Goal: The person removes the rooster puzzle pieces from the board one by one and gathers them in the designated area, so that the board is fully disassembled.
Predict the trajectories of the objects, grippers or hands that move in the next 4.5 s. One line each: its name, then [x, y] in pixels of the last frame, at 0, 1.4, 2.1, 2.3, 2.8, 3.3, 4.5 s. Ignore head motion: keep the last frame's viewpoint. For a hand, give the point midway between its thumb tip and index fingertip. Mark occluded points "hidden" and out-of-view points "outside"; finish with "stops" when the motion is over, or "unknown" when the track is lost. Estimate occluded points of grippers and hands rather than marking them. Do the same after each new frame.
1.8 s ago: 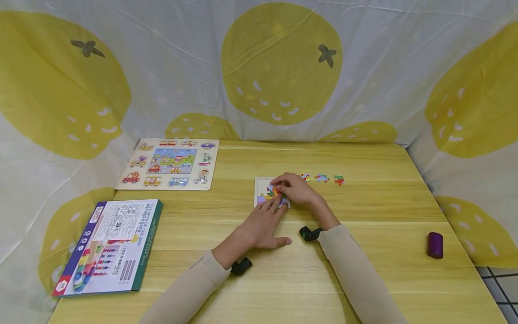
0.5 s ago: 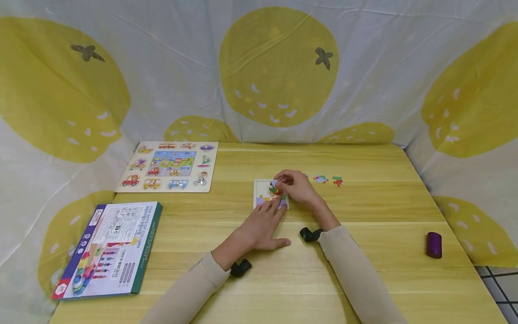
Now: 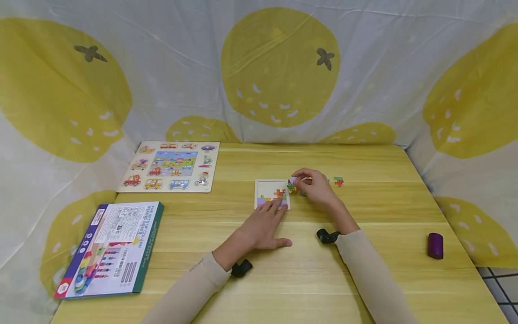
green multicolored puzzle piece: [291, 185] [323, 192] stops
right hand: [288, 180] [320, 188] [319, 185] [313, 183] [292, 183] [281, 185] [279, 193]

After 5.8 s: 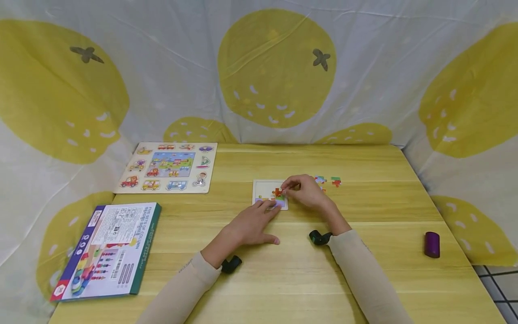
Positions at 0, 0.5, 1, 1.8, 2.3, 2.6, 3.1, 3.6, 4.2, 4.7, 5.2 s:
orange-red puzzle piece: [278, 192] [295, 189] [324, 189] [337, 194] stops
right hand: [278, 191] [294, 188] [323, 188] [337, 192] [337, 188] [328, 186] [303, 187] [274, 189] [265, 191] [258, 192] [255, 194]

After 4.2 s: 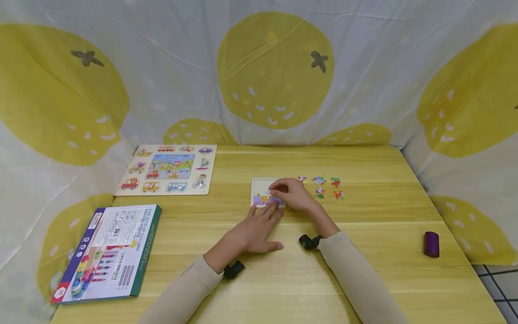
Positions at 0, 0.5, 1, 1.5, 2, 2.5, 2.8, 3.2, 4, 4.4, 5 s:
purple corner puzzle piece: [257, 200] [257, 200] [258, 200] [258, 199] [258, 197] [276, 193] [290, 195] [305, 203] [304, 211] stops
right hand: [265, 192] [257, 193] [254, 195] [254, 193] [255, 191] [271, 188] [287, 190] [301, 199] [300, 207] [299, 202] [278, 191]

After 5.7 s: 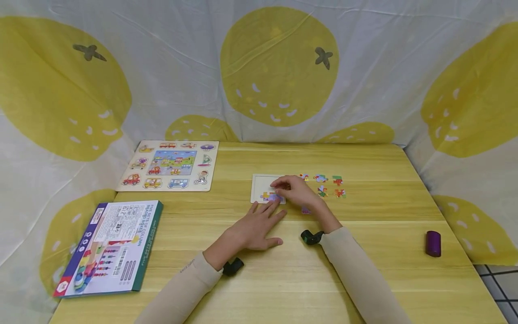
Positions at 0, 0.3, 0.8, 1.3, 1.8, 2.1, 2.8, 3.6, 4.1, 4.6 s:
yellow and purple puzzle piece: [268, 196] [268, 196] [268, 197] [268, 196] [268, 196] [268, 195] [291, 191] [325, 206] [323, 209] [323, 209]
right hand: [268, 189] [267, 191] [267, 193] [266, 192] [266, 193] [267, 192] [289, 189] [325, 203] stops

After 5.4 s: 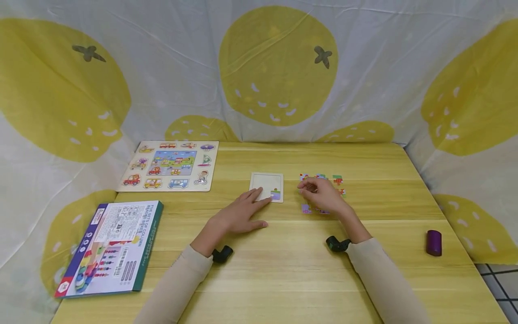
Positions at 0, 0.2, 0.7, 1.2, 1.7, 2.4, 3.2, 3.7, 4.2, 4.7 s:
green and purple puzzle piece: [275, 193] [275, 193] [275, 193] [275, 193] [275, 193] [275, 193] [299, 190] [332, 196] [344, 207] [345, 208]
right hand: [294, 191] [286, 189] [274, 189] [272, 189] [271, 191] [271, 190] [296, 187] [329, 193] [342, 203] [343, 205]

